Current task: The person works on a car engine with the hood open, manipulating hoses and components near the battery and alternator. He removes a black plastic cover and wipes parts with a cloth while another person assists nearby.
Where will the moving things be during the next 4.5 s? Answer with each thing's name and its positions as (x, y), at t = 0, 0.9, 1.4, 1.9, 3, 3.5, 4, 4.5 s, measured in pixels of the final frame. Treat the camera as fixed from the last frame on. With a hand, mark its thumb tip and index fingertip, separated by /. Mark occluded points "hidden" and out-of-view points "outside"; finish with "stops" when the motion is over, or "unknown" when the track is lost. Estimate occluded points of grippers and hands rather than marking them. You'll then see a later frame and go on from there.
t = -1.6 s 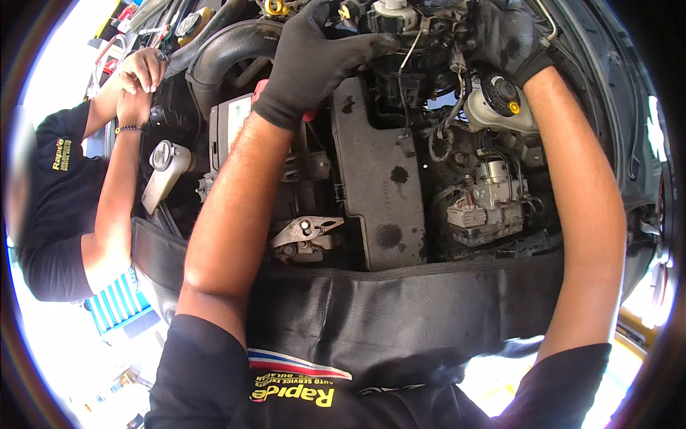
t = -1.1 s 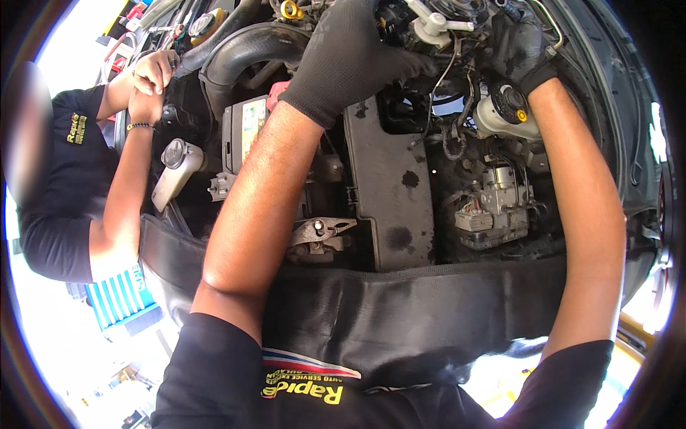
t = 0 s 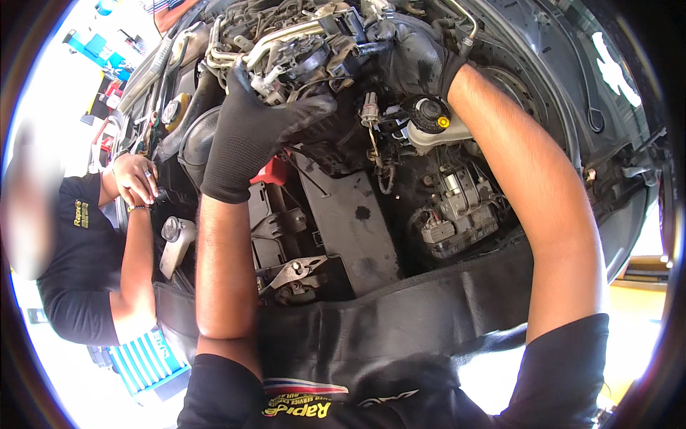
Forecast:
black fuel filter assembly: (324, 91) (293, 104) (301, 103) (309, 121) (290, 115) (289, 115) (297, 123) (308, 119)
left hand: (306, 104)/(276, 59) (270, 112)/(259, 82) (267, 108)/(258, 82) (266, 121)/(245, 66) (240, 99)/(240, 77) (235, 94)/(237, 74) (256, 108)/(251, 78) (253, 104)/(249, 84)
right hand: (373, 30)/(356, 34) (369, 55)/(375, 61) (358, 43)/(359, 24) (388, 167)/(382, 138) (418, 117)/(413, 113) (435, 72)/(416, 77) (404, 126)/(412, 111) (418, 159)/(400, 123)

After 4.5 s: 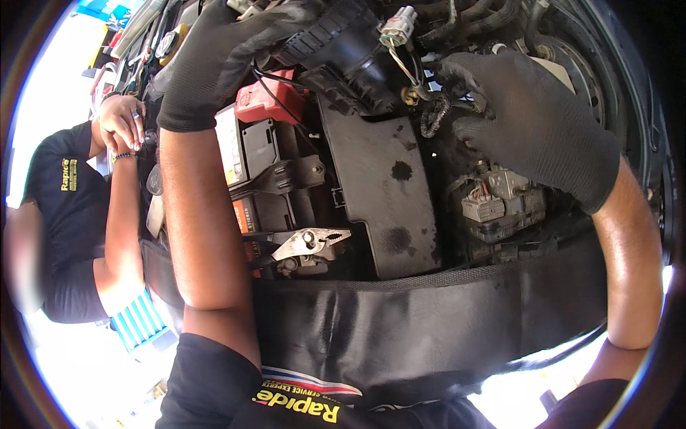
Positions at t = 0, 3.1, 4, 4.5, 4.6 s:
black fuel filter assembly: (338, 45) hidden outside outside (362, 0)
left hand: (265, 20)/(262, 0) (315, 5)/outside (331, 54)/outside (342, 82)/(264, 15) (384, 131)/(352, 91)
right hand: (479, 116)/(465, 66) (502, 139)/(489, 116) (396, 56)/(395, 28) (373, 75)/(358, 54) (374, 76)/(354, 58)

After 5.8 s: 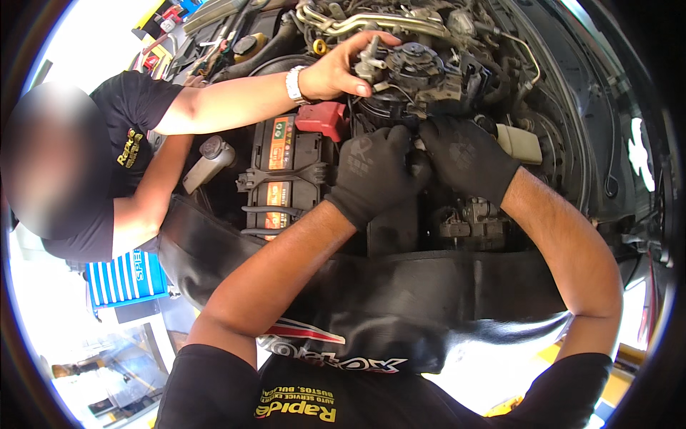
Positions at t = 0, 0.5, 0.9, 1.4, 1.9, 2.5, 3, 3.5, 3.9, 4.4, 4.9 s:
black wiring harness with plug: (418, 152) (409, 143) (409, 141) (409, 138) (413, 139) (407, 131) (407, 126) (410, 131) stops
left hand: (415, 158)/(404, 138) (414, 151)/(398, 137) (415, 148)/(397, 130) (410, 141)/(400, 125) (416, 147)/(408, 116) (412, 144)/(401, 135) (404, 134)/(400, 132) (414, 135)/(401, 138) (413, 138)/(398, 139) (420, 142)/(400, 133) (419, 140)/(413, 121)
right hand: (434, 154)/(425, 131) (426, 137)/(416, 115) (426, 134)/(413, 114) (423, 133)/(412, 111) (429, 139)/(418, 117) (433, 132)/(425, 110) (441, 125)/(425, 104) (440, 128)/(426, 113) (437, 124)/(425, 109) (433, 126)/(425, 118) (426, 123)/(415, 114)

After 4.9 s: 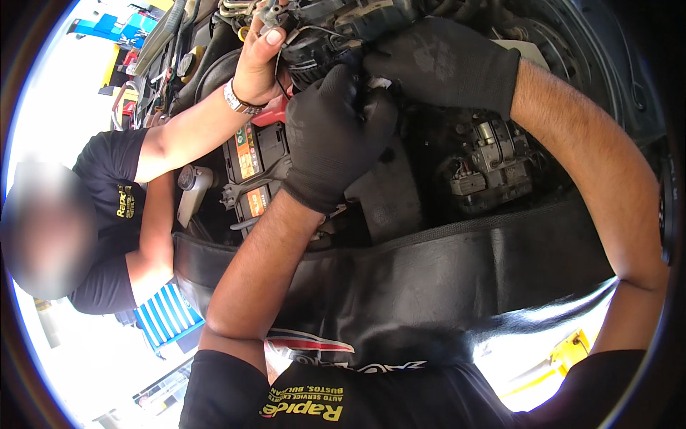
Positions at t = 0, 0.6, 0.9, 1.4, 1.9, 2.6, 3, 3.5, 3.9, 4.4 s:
black wiring harness with plug: (371, 88) (370, 81) (370, 77) (370, 71) (378, 78) (359, 91) (359, 84) (374, 84) hidden hidden
left hand: (380, 92)/(366, 72) (380, 77)/(364, 68) (379, 77)/(368, 68) (386, 110)/(353, 81) (373, 93)/(361, 66) (358, 102)/(354, 85) (365, 94)/(354, 83) (384, 95)/(361, 76) (350, 73)/(373, 64) (150, 290)/(197, 266)
right hand: (388, 68)/(371, 61) (397, 67)/(396, 58) (397, 63)/(391, 54) (406, 64)/(384, 44) (403, 72)/(381, 48) (388, 79)/(382, 70) (385, 72)/(379, 62) (402, 64)/(379, 36) (415, 39)/(422, 73) (394, 150)/(350, 129)

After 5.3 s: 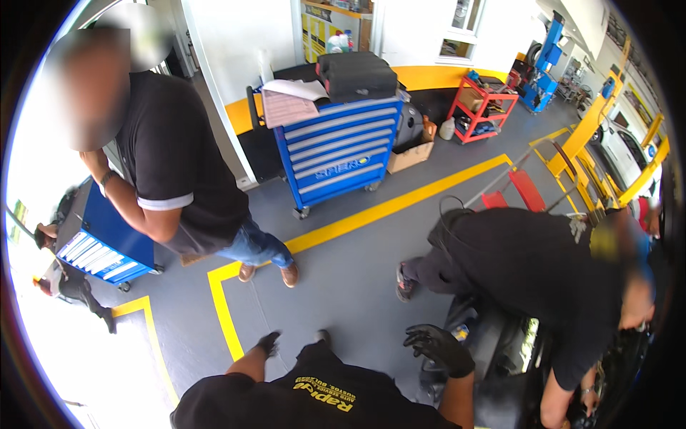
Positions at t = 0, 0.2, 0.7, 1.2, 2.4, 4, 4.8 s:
crumpled beige cloth: hidden hidden hidden hidden (373, 173) (404, 404) hidden
blue tool cabinet drawer: (343, 184) (343, 184) (343, 184) (343, 184) (359, 202) hidden hidden
left hand: (280, 332)/(279, 340) (314, 255)/(317, 256) (291, 234)/(289, 241) (298, 189)/(293, 192) (349, 214)/(350, 212) (382, 415)/(399, 422) unknown
right hand: (416, 348)/(410, 335) (392, 287)/(383, 283) (393, 159)/(387, 164) (388, 164)/(376, 168) (378, 175)/(392, 172) (417, 417)/(419, 404) unknown

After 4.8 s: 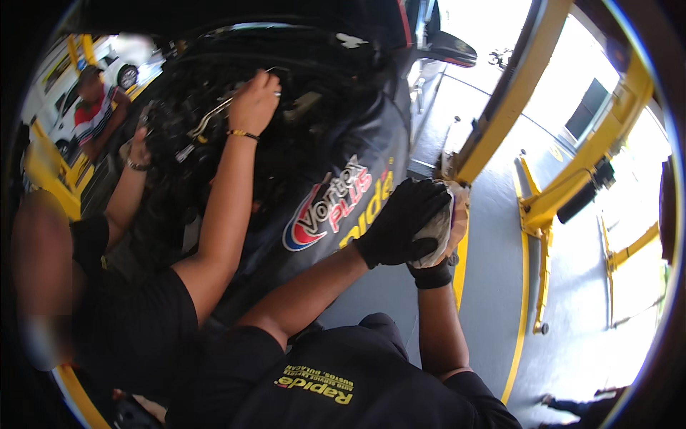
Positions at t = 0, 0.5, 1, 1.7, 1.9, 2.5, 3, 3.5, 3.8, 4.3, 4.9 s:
black fuel filter assembly: (166, 145) (166, 145) (166, 145) (166, 145) (166, 145) (157, 215) (133, 197) (160, 121) (181, 104) (196, 91) (194, 97)
crumpled beige cloth: (442, 223) (334, 161) (281, 174) (239, 176) (245, 180) (248, 142) (266, 160) (253, 124) stops
left hand: (435, 239)/(444, 200) (325, 178)/(329, 156) (288, 163)/(257, 157) (278, 200)/(252, 179) (285, 210)/(265, 185) (159, 249)/(171, 226) (139, 227)/(131, 216) (148, 132)/(143, 112) (152, 85)/(156, 70) (175, 82)/(168, 68) (158, 74)/(159, 60)
right hand: (426, 209)/(404, 198) (341, 183)/(326, 160) (283, 187)/(270, 179) (253, 170)/(239, 163) (251, 178)/(246, 184) (254, 148)/(246, 131) (263, 163)/(248, 150) (183, 130)/(166, 116) (218, 74)/(193, 78) (206, 86)/(194, 61) (239, 109)/(235, 88)

